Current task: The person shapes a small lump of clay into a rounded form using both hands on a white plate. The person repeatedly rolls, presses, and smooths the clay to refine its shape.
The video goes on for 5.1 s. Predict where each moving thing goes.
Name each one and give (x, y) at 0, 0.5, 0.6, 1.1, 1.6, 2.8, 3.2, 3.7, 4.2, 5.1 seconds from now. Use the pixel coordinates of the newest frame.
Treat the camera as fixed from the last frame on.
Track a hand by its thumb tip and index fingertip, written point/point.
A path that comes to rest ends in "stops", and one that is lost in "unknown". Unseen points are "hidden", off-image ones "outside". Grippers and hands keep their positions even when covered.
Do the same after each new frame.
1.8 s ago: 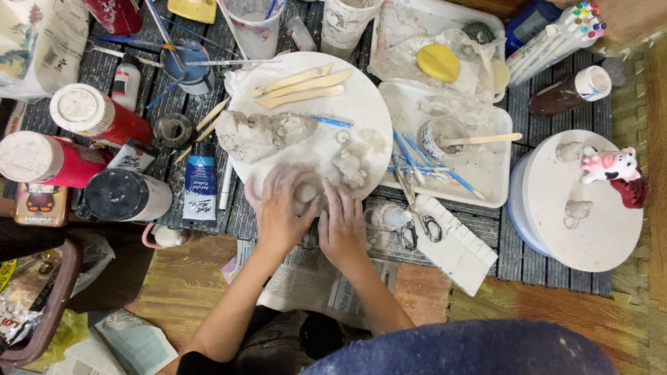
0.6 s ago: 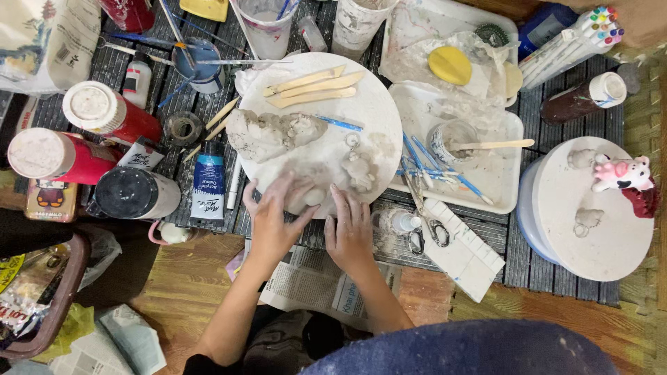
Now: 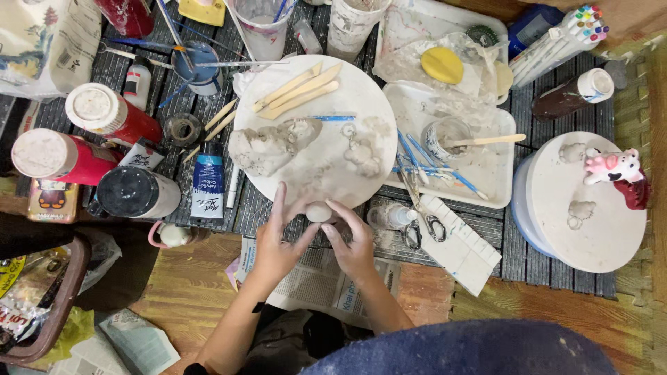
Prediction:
small gray clay ball: (318, 213) (331, 220) (338, 229) (423, 217) (426, 205) (357, 177) (342, 172) (331, 171) (332, 171) (342, 168)
small white spray bottle: (392, 216) (392, 216) (392, 216) (392, 216) (392, 216) (182, 87) stops
left hand: (319, 227)/(280, 182) (328, 243)/(301, 186) (324, 234)/(309, 188) (299, 202)/(295, 183) (362, 230)/(356, 203) (202, 95)/(163, 74) (215, 128)/(174, 103) (282, 190)/(267, 168) (283, 193)/(270, 170) (294, 200)/(281, 182)
right hand: (325, 225)/(330, 201) (335, 229)/(338, 206) (341, 239)/(346, 217) (410, 229)/(432, 200) (404, 211)/(439, 194) (347, 186)/(363, 167) (337, 184)/(346, 159) (336, 186)/(337, 159) (337, 187)/(337, 158) (342, 181)/(347, 155)

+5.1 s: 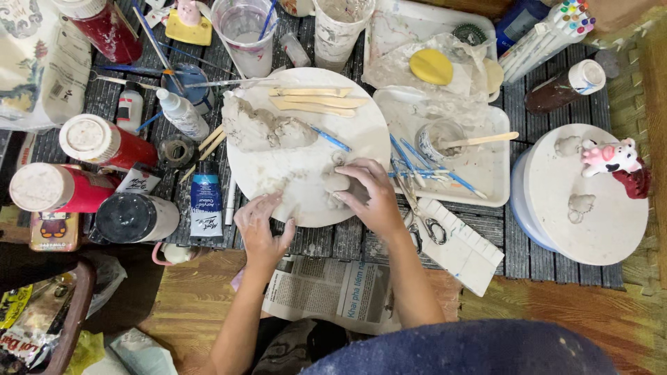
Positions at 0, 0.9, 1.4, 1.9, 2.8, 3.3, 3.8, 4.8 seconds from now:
small gray clay ball: (336, 182) (298, 215) (306, 216) (307, 217) (309, 213) (309, 207) stops
white round turntable plate: (308, 147) (307, 152) (292, 174) (312, 218) stops
left hand: (292, 217)/(277, 201) (301, 230)/(274, 195) (303, 235)/(279, 195) (311, 236)/(290, 204) (310, 224)/(299, 202) (309, 220)/(302, 198) (309, 220)/(300, 198) (314, 217)/(296, 186)
right hand: (337, 195)/(340, 169) (301, 226)/(304, 200) (309, 228)/(308, 200) (312, 226)/(308, 202) (311, 224)/(314, 194) (312, 223)/(313, 194) (310, 217)/(310, 195) (326, 203)/(329, 203)

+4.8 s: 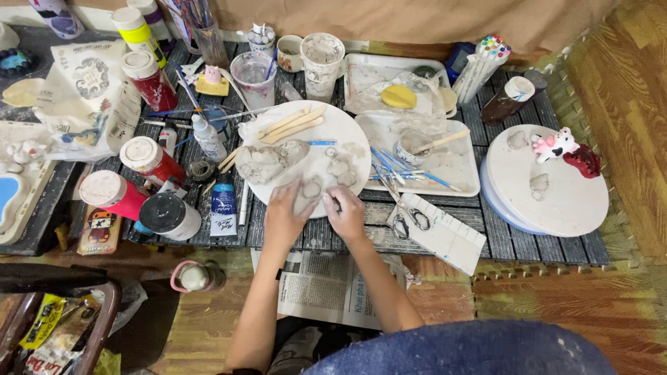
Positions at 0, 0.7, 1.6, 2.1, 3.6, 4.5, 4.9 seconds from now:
left hand: (316, 201)/(301, 174) (316, 204)/(304, 179) (336, 156)/(340, 128) (306, 167)/(307, 147) (322, 193)/(318, 176) (322, 195)/(310, 166) (312, 198)/(291, 167)
right hand: (326, 194)/(328, 195) (324, 195)/(322, 183) (339, 194)/(337, 189) (338, 196)/(333, 196) (335, 199)/(331, 199) (333, 200)/(330, 200) (326, 199)/(326, 179)

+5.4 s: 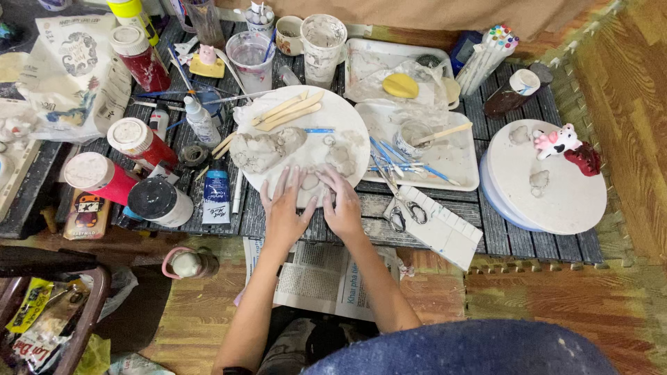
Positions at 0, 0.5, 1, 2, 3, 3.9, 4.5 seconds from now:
left hand: (317, 200)/(298, 167) (317, 195)/(296, 164) (318, 191)/(316, 171) (322, 208)/(293, 180) (319, 195)/(312, 164) (322, 196)/(302, 162) (320, 192)/(293, 161)

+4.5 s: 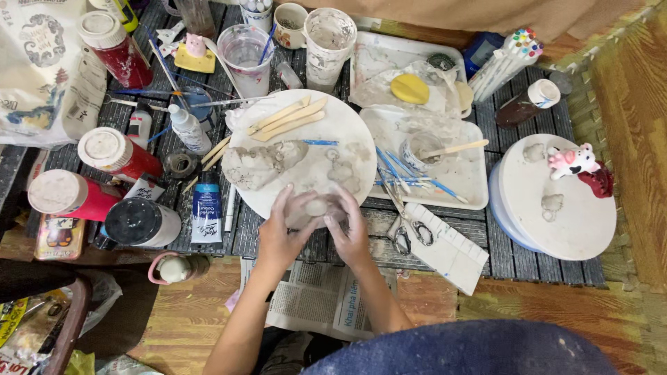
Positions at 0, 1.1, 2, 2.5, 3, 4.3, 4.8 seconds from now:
small gray clay ball: (316, 207) (327, 215) (327, 220) (306, 207) (308, 208) (310, 212) (310, 216)
left hand: (321, 219)/(290, 186) (321, 228)/(292, 191) (332, 230)/(307, 189) (315, 215)/(300, 189) (306, 224)/(283, 201) (320, 221)/(314, 208) (322, 240)/(316, 214)
right hand: (327, 217)/(338, 189) (328, 228)/(331, 200) (334, 223)/(332, 208) (336, 218)/(333, 210) (329, 216)/(332, 197) stops

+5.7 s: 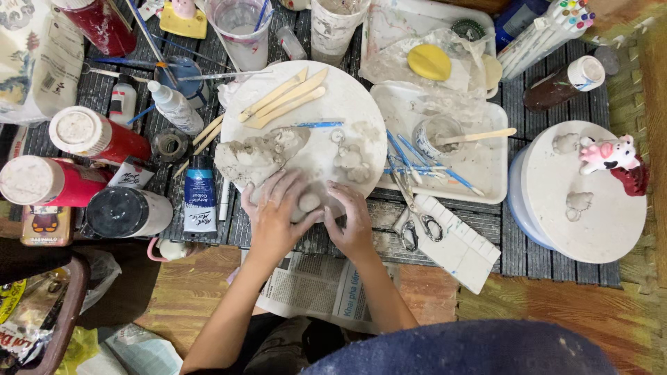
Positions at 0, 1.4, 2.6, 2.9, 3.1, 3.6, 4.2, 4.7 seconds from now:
left hand: (321, 216)/(311, 193) (312, 204)/(312, 194) (303, 225)/(295, 199) (310, 220)/(305, 200) (308, 222)/(307, 207) (309, 223)/(305, 203) (313, 226)/(302, 201) (315, 223)/(297, 197)
right hand: (327, 208)/(332, 189) (326, 208)/(324, 190) (328, 208)/(319, 191) stops

